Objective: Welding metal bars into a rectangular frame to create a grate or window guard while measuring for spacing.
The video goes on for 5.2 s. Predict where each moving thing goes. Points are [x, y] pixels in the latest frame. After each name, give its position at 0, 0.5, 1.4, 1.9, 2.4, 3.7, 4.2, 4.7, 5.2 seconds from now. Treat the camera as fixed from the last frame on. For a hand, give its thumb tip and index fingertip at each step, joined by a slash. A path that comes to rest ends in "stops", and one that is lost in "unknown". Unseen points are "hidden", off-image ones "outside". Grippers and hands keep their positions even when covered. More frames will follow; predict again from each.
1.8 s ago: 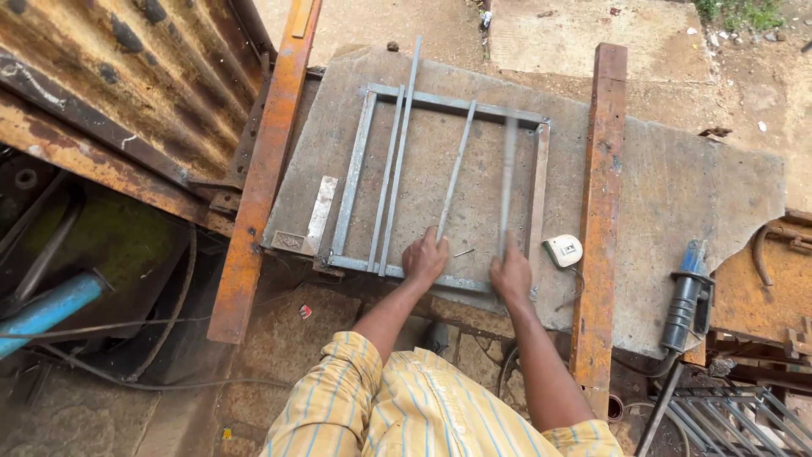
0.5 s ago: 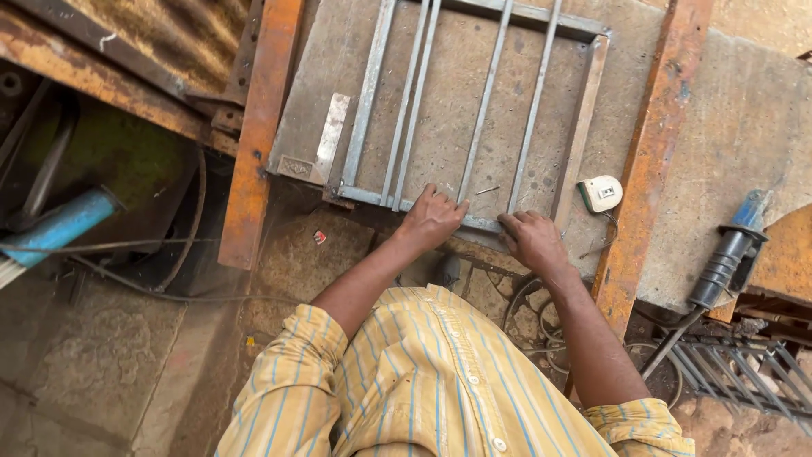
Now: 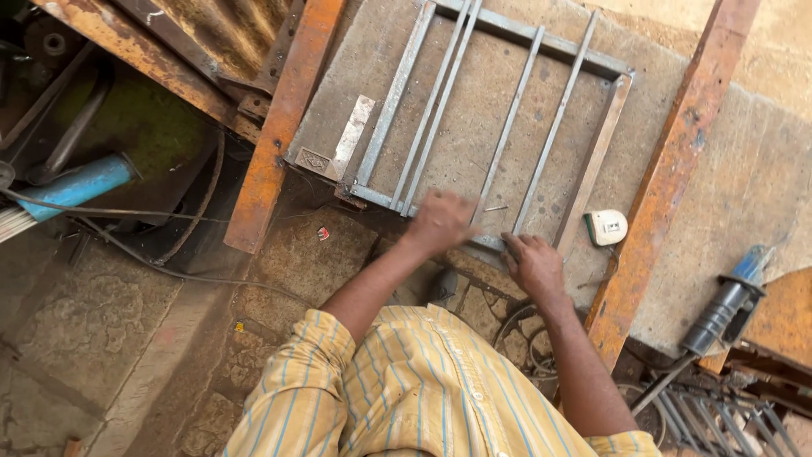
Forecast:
long thin steel bar: [445, 89] [453, 73] [445, 99] [435, 96] [438, 93] [438, 90] [443, 90] [431, 111] [431, 111]
short thin steel bar: [431, 100] [433, 96] [473, 109] [473, 124] [473, 124] [472, 119] stops
left hand: [467, 217]/[466, 195] [413, 188]/[412, 174] [457, 164]/[446, 161] [415, 162]/[407, 161] [444, 187]/[432, 142] [434, 236]/[451, 194] [435, 232]/[454, 198] [489, 253]/[518, 205] [510, 260]/[525, 228]
right hand: [501, 257]/[506, 236] [502, 256]/[504, 234] [500, 256]/[502, 235] [498, 257]/[500, 235] [502, 257]/[505, 235] [470, 247]/[476, 209] [514, 220]/[542, 192] [591, 241]/[617, 205] [586, 244]/[613, 206]

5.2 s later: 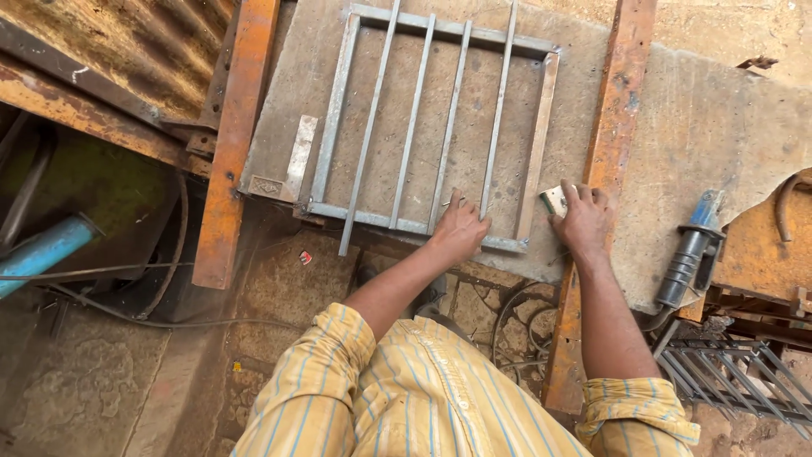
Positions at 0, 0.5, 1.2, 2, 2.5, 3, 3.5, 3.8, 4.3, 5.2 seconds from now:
long thin steel bar: [372, 119] [372, 119] [372, 119] [375, 100] [376, 96] [373, 109] [369, 115] [366, 117] [361, 119] [353, 98]
white and green tape measure: [560, 201] [566, 195] [436, 220] [387, 72] [390, 70] [391, 68] [367, 130] [364, 129] [357, 123] [476, 181]
left hand: [474, 249]/[484, 215] [479, 247]/[489, 211] [413, 211]/[411, 155] [347, 204]/[340, 194] [350, 212]/[343, 196] [347, 216]/[341, 201] [351, 214]/[351, 200] [349, 215]/[347, 200] [342, 210]/[341, 195] [376, 190]/[352, 160]
right hand: [547, 221]/[565, 181] [552, 210]/[573, 177] [434, 229]/[441, 209] [391, 72]/[393, 72] [392, 71]/[394, 70] [397, 67]/[401, 63] [402, 155]/[369, 160] [390, 151]/[366, 157] [381, 136]/[359, 145] [471, 201]/[460, 189]

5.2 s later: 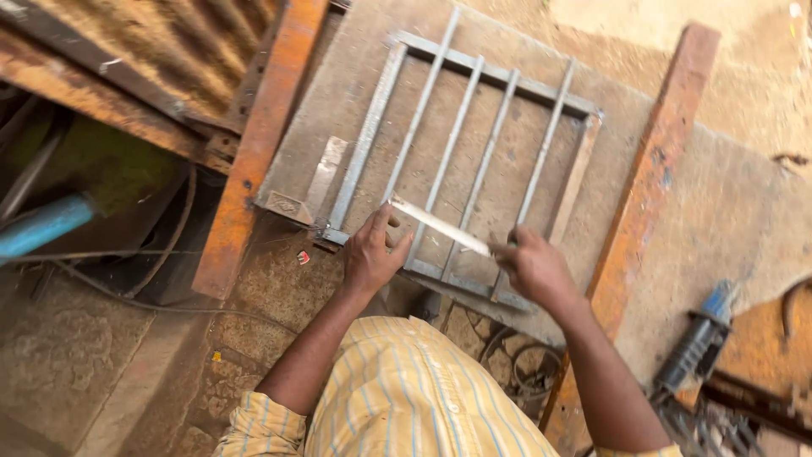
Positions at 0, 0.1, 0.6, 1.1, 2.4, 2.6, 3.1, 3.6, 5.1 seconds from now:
long thin steel bar: [411, 133] [411, 133] [411, 133] [395, 122] [400, 118] [400, 117] [398, 120] [398, 122] [395, 145]
white and green tape measure: [515, 254] [506, 257] [534, 172] [542, 89] [546, 88] [546, 87] [545, 89] [545, 88] [499, 260]
left hand: [409, 237]/[391, 204] [399, 231]/[381, 216] [363, 179]/[353, 177] [389, 194]/[380, 177] [391, 195]/[384, 181] [391, 194]/[384, 180] [389, 195]/[382, 179] [391, 196]/[383, 179] [382, 262]/[374, 257]
right hand: [500, 264]/[491, 249] [494, 268]/[483, 253] [521, 178]/[515, 170] [541, 92]/[530, 92] [541, 95]/[532, 89] [542, 93]/[532, 89] [542, 95]/[530, 92] [541, 96]/[530, 91] [493, 269]/[485, 260]

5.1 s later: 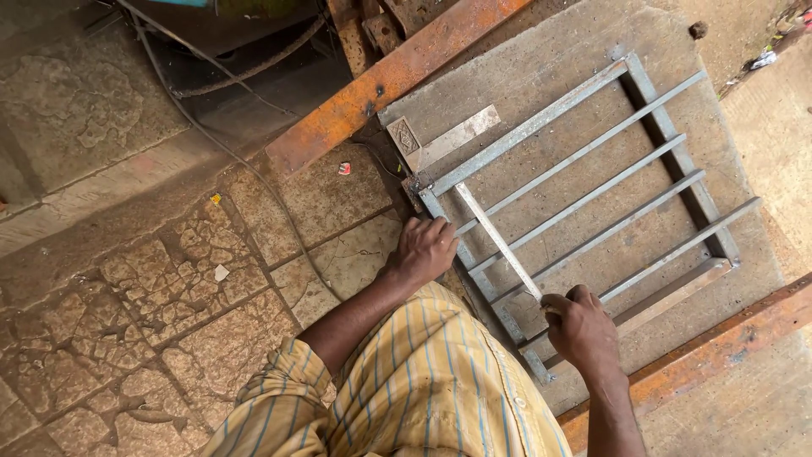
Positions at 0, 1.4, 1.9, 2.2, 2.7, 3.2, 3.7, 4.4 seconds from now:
long thin steel bar: [558, 152] [565, 160] [574, 155] [569, 151] [568, 148] [555, 158] stops
white and green tape measure: [560, 312] [590, 297] [714, 207] [712, 199] [714, 201] [739, 259] outside [778, 333]
left hand: [453, 240]/[448, 230] [460, 233]/[454, 223] [508, 217]/[511, 186] [531, 192]/[525, 162] [544, 175]/[537, 158] [560, 232]/[576, 197] [660, 262]/[700, 206] outside
right hand: [550, 317]/[546, 303] [583, 297]/[575, 286] [701, 206]/[698, 202] [694, 197]/[696, 193] [701, 206]/[698, 195] [737, 254]/[735, 242] outside [778, 327]/[807, 319]

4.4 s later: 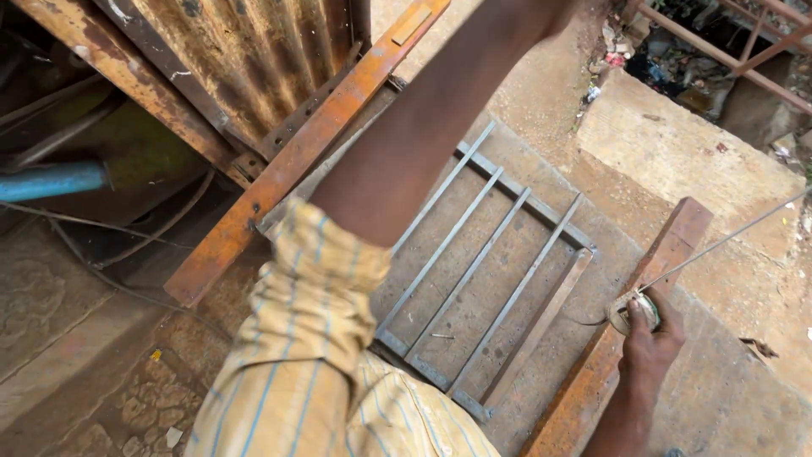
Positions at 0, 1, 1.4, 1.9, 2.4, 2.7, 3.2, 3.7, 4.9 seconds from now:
white and green tape measure: [633, 312] [578, 240] [578, 238] [576, 239] [576, 256] [542, 330] [497, 376] [491, 375] [602, 306]
left hand: [712, 23]/[652, 44] [422, 282]/[414, 269] [422, 282]/[415, 268] [421, 283]/[415, 271] [419, 304]/[410, 265] [366, 355]/[397, 330] [367, 355]/[381, 343] [370, 354]/[384, 339] [433, 342]/[428, 296]
right hand: [631, 307]/[646, 292] [572, 244]/[564, 232] [571, 246]/[564, 232] [572, 250]/[564, 234] [567, 259]/[562, 249] [531, 331]/[527, 322] [488, 382]/[482, 369] [483, 382]/[477, 370] [594, 305]/[587, 297]

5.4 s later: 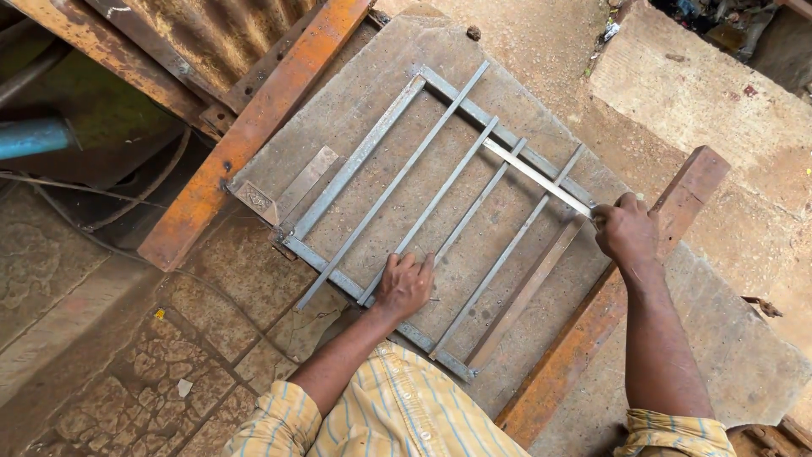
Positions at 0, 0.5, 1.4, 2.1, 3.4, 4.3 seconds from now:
short thin steel bar: [464, 222] [467, 225] [463, 227] [465, 225] [472, 245] [464, 243]
white and green tape measure: [608, 220] [606, 217] [605, 218] [604, 247] [517, 385] [641, 361]
left hand: [432, 276]/[430, 253] [434, 277]/[433, 257] [431, 280]/[431, 259] [424, 309]/[423, 266] [389, 350]/[406, 338] [383, 346]/[414, 321]
right hand: [600, 222]/[595, 214] [599, 222]/[594, 213] [593, 221]/[592, 213] [595, 247]/[588, 236] [508, 389]/[502, 378] [627, 355]/[628, 347]

